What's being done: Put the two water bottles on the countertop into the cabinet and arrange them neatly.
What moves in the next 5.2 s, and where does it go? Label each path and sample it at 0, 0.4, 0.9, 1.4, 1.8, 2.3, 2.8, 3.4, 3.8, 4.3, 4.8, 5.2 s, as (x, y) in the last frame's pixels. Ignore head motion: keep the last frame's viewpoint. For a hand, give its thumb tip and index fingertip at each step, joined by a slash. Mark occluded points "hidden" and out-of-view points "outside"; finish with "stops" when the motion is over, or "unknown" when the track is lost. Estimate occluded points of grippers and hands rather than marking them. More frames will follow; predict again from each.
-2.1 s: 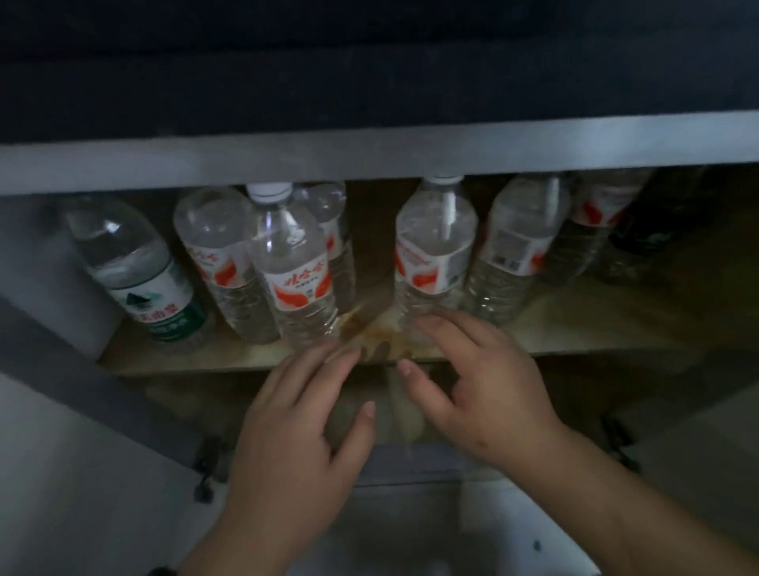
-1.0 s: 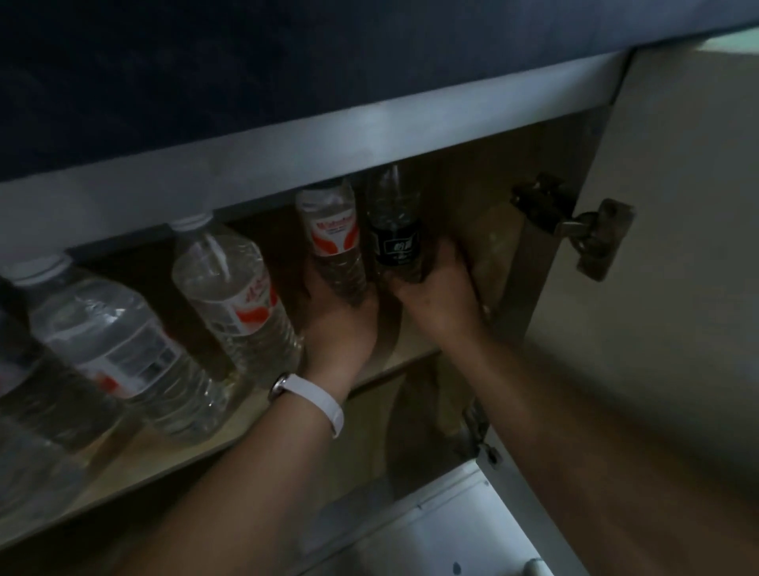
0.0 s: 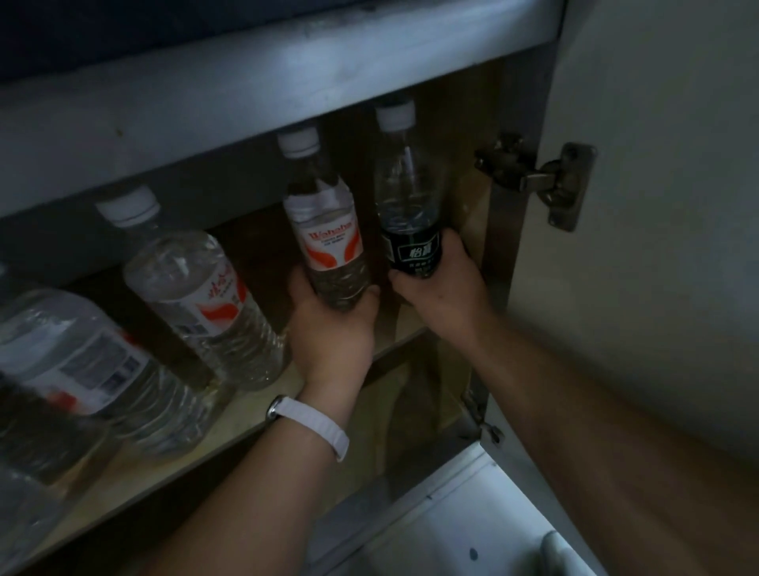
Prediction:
dark-label water bottle: (409, 214) (419, 212) (417, 210) (393, 236) stops
red-label water bottle: (327, 232) (340, 232) (344, 235) stops
red-label water bottle: (204, 297) (204, 297) (204, 297) (204, 297) (204, 297) (193, 295) (243, 283) (259, 270) (268, 265) (259, 271) stops
red-label water bottle: (95, 371) (95, 371) (95, 371) (95, 371) (95, 371) (94, 357) (119, 340) (156, 318) (185, 300) (175, 308) stops
left hand: (372, 285)/(309, 254) (390, 289)/(321, 256) (395, 309)/(328, 256) (259, 445)/(228, 388) (184, 443)/(85, 409) (176, 427)/(119, 393) (210, 406)/(136, 374) (223, 385)/(171, 356) (241, 366)/(193, 333) (238, 385)/(186, 339) (109, 524)/(74, 458) outside
right hand: (391, 271)/(421, 228) (396, 278)/(431, 230) (389, 281)/(423, 222) (329, 334)/(332, 283) (229, 387)/(250, 303) (199, 375)/(238, 294) (231, 368)/(273, 289) (247, 349)/(278, 284) (248, 342)/(283, 280) (248, 345)/(283, 267) (157, 464)/(160, 386) outside

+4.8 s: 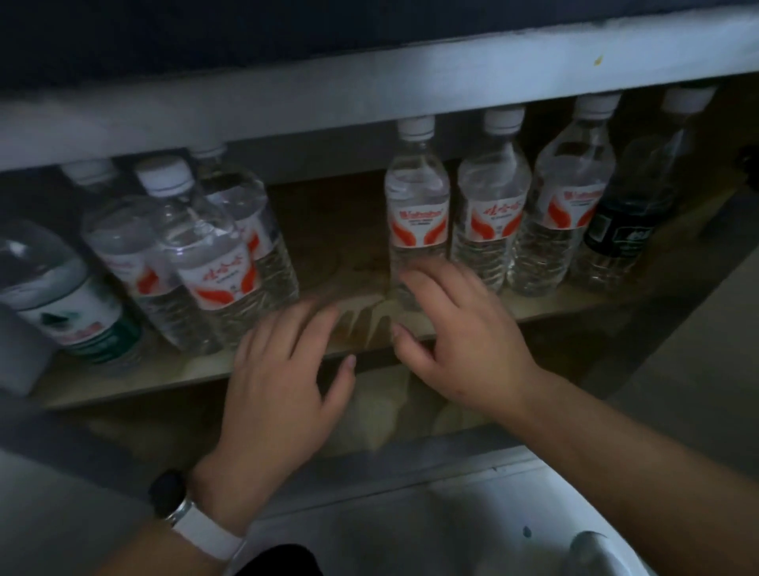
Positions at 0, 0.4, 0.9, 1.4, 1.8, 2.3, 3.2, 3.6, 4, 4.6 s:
red-label water bottle: (211, 261) (211, 261) (210, 260) (279, 247) (315, 227) (326, 224) (326, 227) (325, 228) (323, 229) (264, 241)
red-label water bottle: (249, 226) (249, 226) (249, 226) (249, 226) (249, 226) (249, 226) (235, 240) (232, 244) (231, 244) (185, 253)
red-label water bottle: (140, 264) (140, 264) (136, 263) (146, 259) (156, 249) (148, 250) stops
left hand: (348, 357)/(335, 304) (219, 381)/(199, 342) (203, 314)/(135, 276) (211, 308)/(156, 285) (217, 298)/(161, 275) (251, 318)/(207, 282) (286, 280)/(234, 266) (290, 291)/(230, 270) (290, 291)/(230, 270) (157, 331)/(95, 320)
right hand: (395, 328)/(401, 274) (278, 350)/(291, 278) (205, 341)/(249, 265) (276, 316)/(310, 264) (302, 282)/(339, 242) (308, 275)/(353, 233) (309, 289)/(354, 248) (309, 295)/(353, 245) (307, 300)/(357, 239) (176, 356)/(195, 283)

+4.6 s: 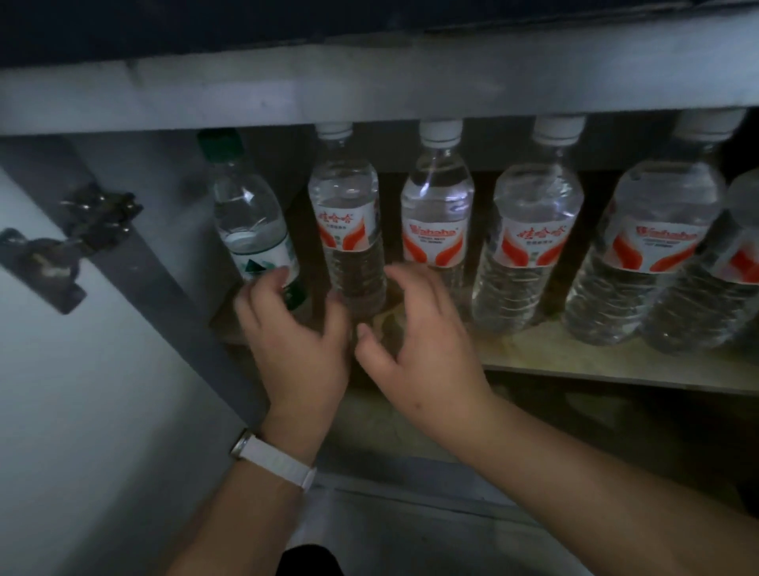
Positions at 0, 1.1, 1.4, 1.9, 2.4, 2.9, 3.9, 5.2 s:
red-label water bottle: (346, 221) (331, 220) (327, 221) (314, 227) (314, 227) hidden hidden hidden
green-capped water bottle: (253, 228) (254, 228) (249, 232) (237, 238) (237, 238) (237, 238) (237, 238) hidden
pale green cabinet door: (95, 398) (95, 398) (95, 398) (95, 398) (95, 398) (95, 398) (156, 463) (197, 407)
left hand: (333, 298)/(286, 275) (293, 280)/(263, 253) (292, 285)/(259, 253) (299, 341)/(273, 298) (298, 422)/(288, 361) unknown
right hand: (357, 329)/(383, 260) (324, 285)/(372, 222) (318, 290)/(370, 225) (333, 355)/(347, 299) (375, 406)/(389, 349) unknown

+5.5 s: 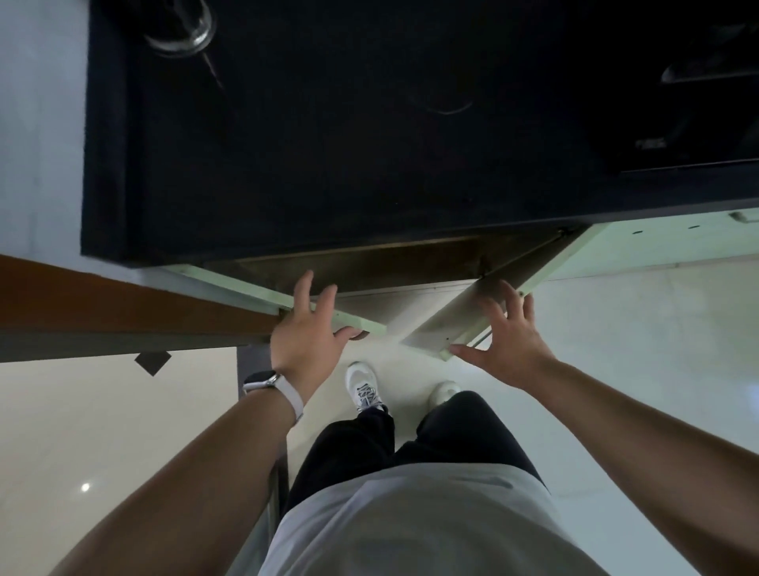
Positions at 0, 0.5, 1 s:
pale green cabinet door: (275, 298) (289, 280) hidden
pale green cabinet door: (504, 291) (491, 266) hidden
left hand: (357, 325)/(330, 288) (356, 292)/(346, 248) (350, 246)/(348, 206)
right hand: (451, 345)/(479, 296) (442, 284)/(456, 236) (438, 240)/(437, 196)

